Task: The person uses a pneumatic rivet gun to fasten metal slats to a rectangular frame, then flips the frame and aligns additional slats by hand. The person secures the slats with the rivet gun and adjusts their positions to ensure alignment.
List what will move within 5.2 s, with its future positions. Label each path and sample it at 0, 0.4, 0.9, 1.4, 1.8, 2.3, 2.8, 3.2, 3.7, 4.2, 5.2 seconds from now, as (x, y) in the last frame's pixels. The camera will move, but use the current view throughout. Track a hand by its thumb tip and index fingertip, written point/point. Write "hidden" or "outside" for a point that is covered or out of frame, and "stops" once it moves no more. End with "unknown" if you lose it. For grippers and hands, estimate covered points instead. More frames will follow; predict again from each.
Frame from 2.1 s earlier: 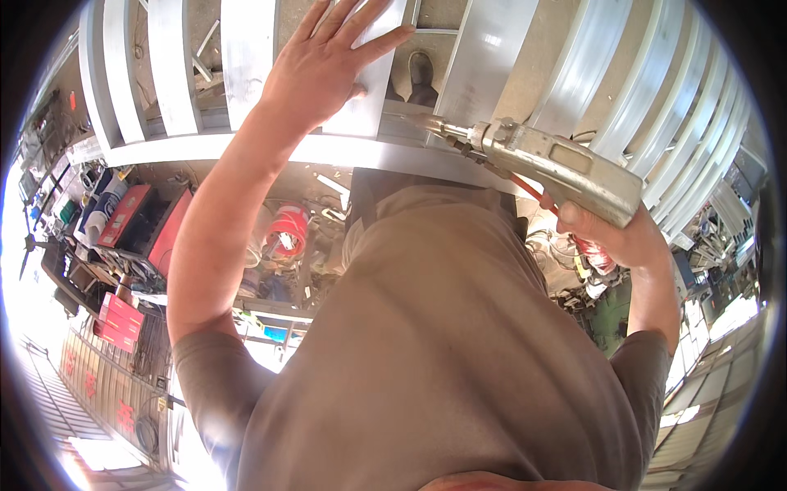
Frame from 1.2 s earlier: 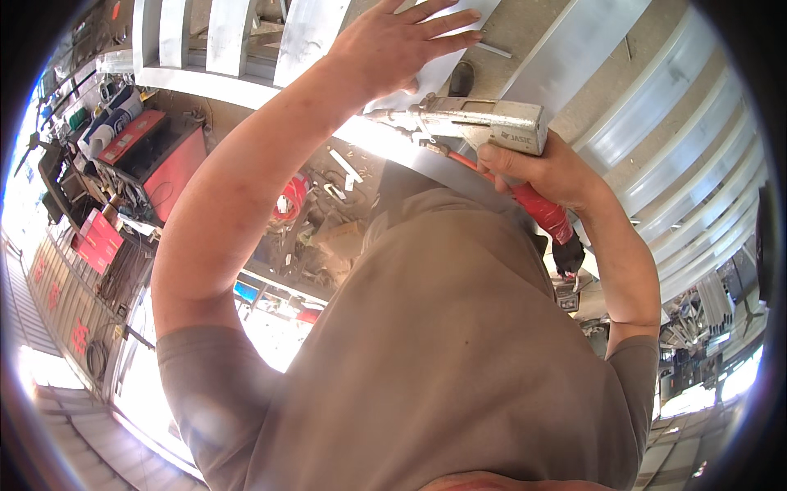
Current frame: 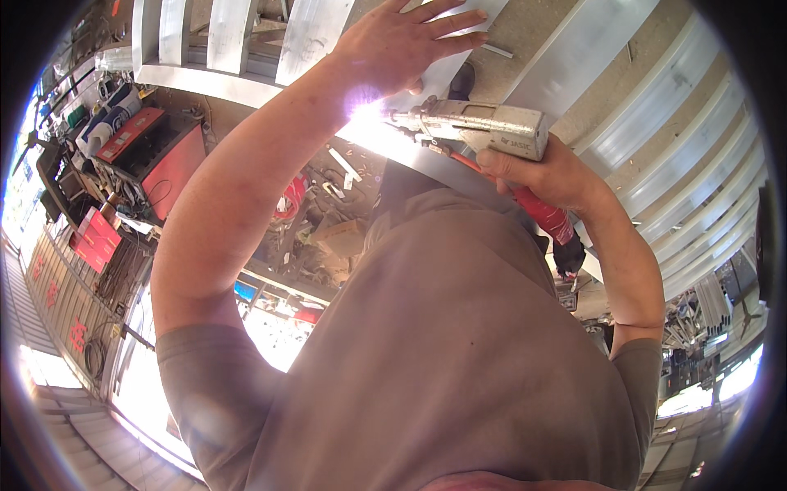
silver gun tool with red handle: (492, 129) (494, 128) (500, 131) (506, 134) (512, 136) (518, 142) (524, 147) (528, 150) (531, 155) (536, 160) (533, 169)
left hand: (433, 68)/(475, 36) (435, 56)/(484, 30) (451, 60)/(495, 24) (430, 62)/(484, 27) (437, 53)/(487, 26) (433, 65)/(488, 32) (452, 34)/(485, 19) (423, 49)/(457, 27) (453, 24)/(507, 15) (465, 52)/(498, 27) (373, 190)/(366, 187)
right hand: (480, 158)/(468, 134) (481, 160)/(476, 143) (488, 160)/(485, 149) (494, 163)/(488, 150) (500, 167)/(495, 155) (507, 174)/(498, 140) (512, 179)/(503, 148) (518, 183)/(512, 159) (523, 186)/(515, 162) (528, 192)/(522, 168) (525, 201)/(513, 166)

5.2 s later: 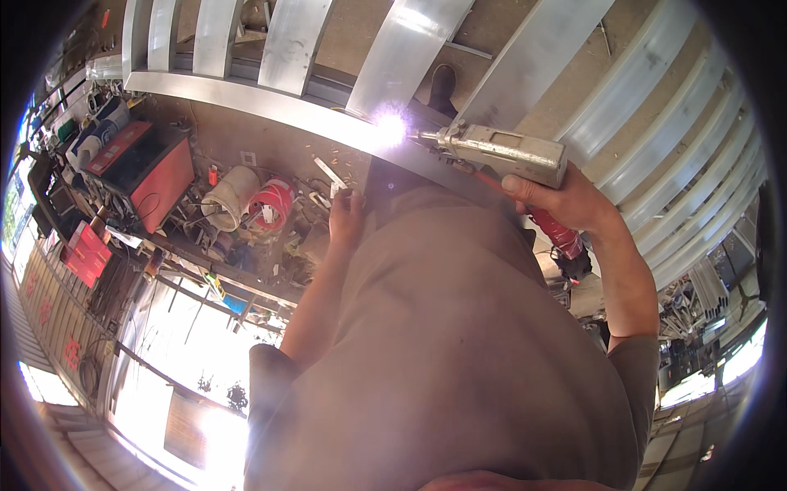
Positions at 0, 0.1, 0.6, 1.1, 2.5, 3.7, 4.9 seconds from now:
silver gun tool with red handle: (512, 153) (512, 154) (567, 159) (539, 147) (430, 121) (344, 62) (336, 64)
left hand: (357, 193)/(350, 190) (359, 192)/(351, 189) (391, 188)/(395, 150) (383, 188)/(410, 124) (295, 56)/(293, 30) (325, 28)/outside (327, 23)/outside
right hand: (506, 184)/(492, 153) (507, 184)/(492, 154) (599, 194)/(554, 169) (583, 157)/(523, 179) (407, 152)/(423, 128) (317, 90)/(339, 90) (311, 92)/(329, 79)

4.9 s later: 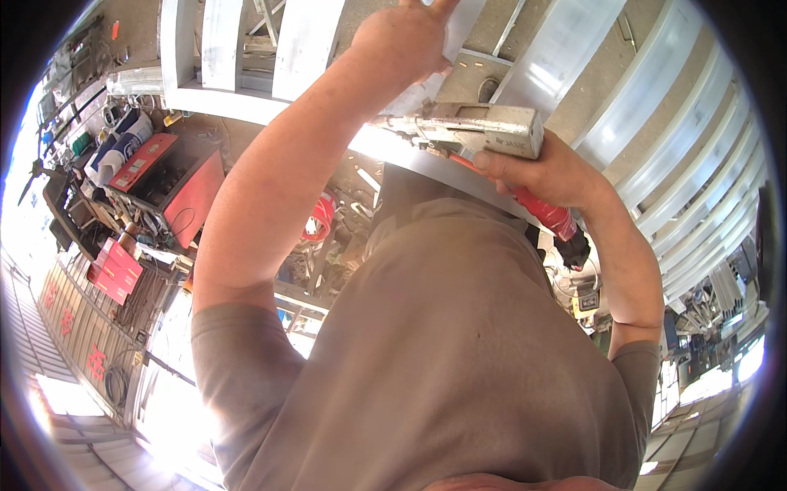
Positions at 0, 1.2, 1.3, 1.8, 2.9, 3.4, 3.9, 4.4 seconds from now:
silver gun tool with red handle: (486, 129) (498, 133) (500, 133) (507, 137) (519, 145) (527, 150) (532, 155) (535, 161)
left hand: (446, 65)/outside (443, 41)/outside (431, 46)/outside (435, 39)/outside (442, 45)/outside stops
right hand: (475, 163)/(464, 135) (485, 166)/(482, 147) (487, 167)/(484, 148) (496, 171)/(490, 148) (513, 178)/(503, 154) (519, 185)/(505, 150) (523, 188)/(517, 166) (528, 193)/(521, 167)

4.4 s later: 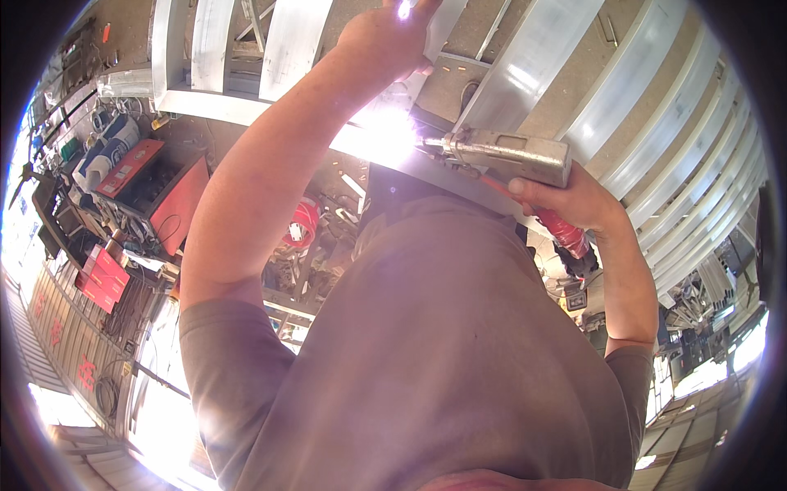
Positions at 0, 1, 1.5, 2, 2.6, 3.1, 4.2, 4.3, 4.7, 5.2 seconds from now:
silver gun tool with red handle: (516, 156) (515, 160) (568, 185) (497, 203) (419, 152) (391, 121) (339, 66) stops
left hand: (427, 47)/outside (339, 193)/(330, 193) (360, 197)/(354, 194) (294, 66)/(265, 24) (297, 78)/(291, 32) (309, 33)/outside unknown
right hand: (510, 186)/(503, 163) (509, 194)/(495, 163) (564, 219)/(554, 194) (483, 248)/(485, 209) (382, 202)/(415, 161) (366, 155)/(394, 103) (322, 92)/(338, 87) (320, 96)/(335, 88) stops

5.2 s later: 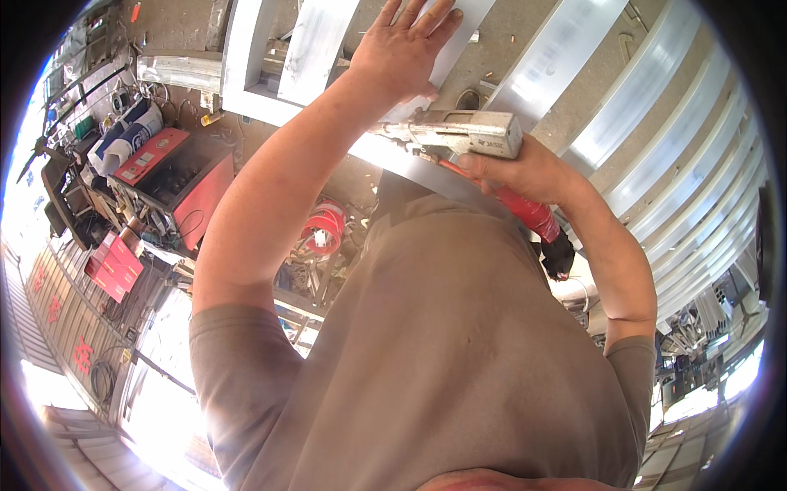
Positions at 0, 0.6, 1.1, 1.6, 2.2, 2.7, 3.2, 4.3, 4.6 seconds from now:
silver gun tool with red handle: (469, 131) (477, 136) (484, 141) (490, 147) (496, 152) (501, 156) (505, 161) (528, 176) (517, 172)
right hand: (460, 163)/(451, 142) (467, 168)/(458, 140) (474, 173)/(466, 146) (480, 175)/(471, 150) (489, 182)/(478, 154) (496, 186)/(486, 155) (502, 190)/(492, 163) (522, 203)/(513, 176) (509, 202)/(496, 168)

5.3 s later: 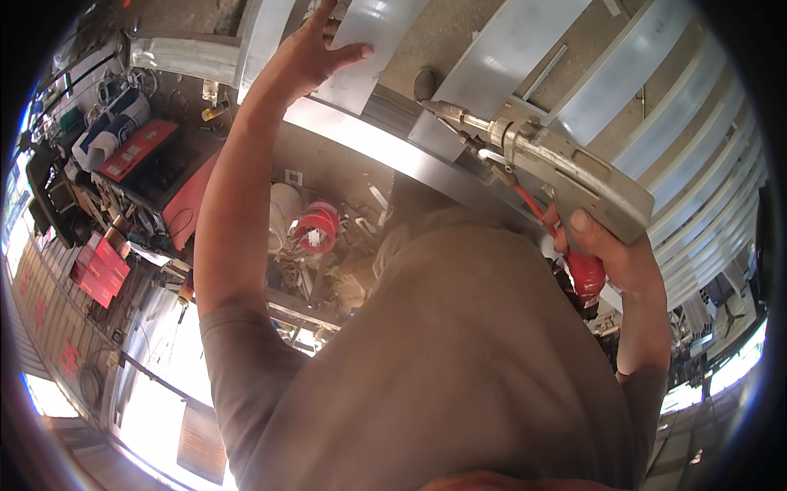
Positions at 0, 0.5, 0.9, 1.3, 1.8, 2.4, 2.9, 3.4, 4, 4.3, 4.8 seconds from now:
silver gun tool with red handle: (575, 176) (544, 172) (555, 167) (549, 157) (559, 152) (602, 138) (585, 112) (579, 105) (572, 90) (567, 81) (567, 81)
flat aluminum slat: (369, 43) (360, 56) (360, 56) (368, 44) (373, 35) (388, 23) outside outside (371, 41) stops
left hand: (366, 49)/(333, 3) (313, 122)/(307, 119) (320, 118)/(303, 112) (369, 76)/(337, 25) (368, 74)/(333, 31) (373, 60)/(324, 39) (368, 97)/(302, 63) (367, 105)/(299, 83) (368, 112)/(307, 82) stops
right hand: (574, 216)/(561, 187) (541, 198)/(532, 178) (553, 198)/(542, 176) (550, 188)/(533, 169) (558, 174)/(541, 163) (614, 169)/(589, 161) (602, 130)/(582, 119) (589, 144)/(601, 145) (359, 64)/(312, 61) (366, 72)/(327, 67) (373, 70)/(330, 68)

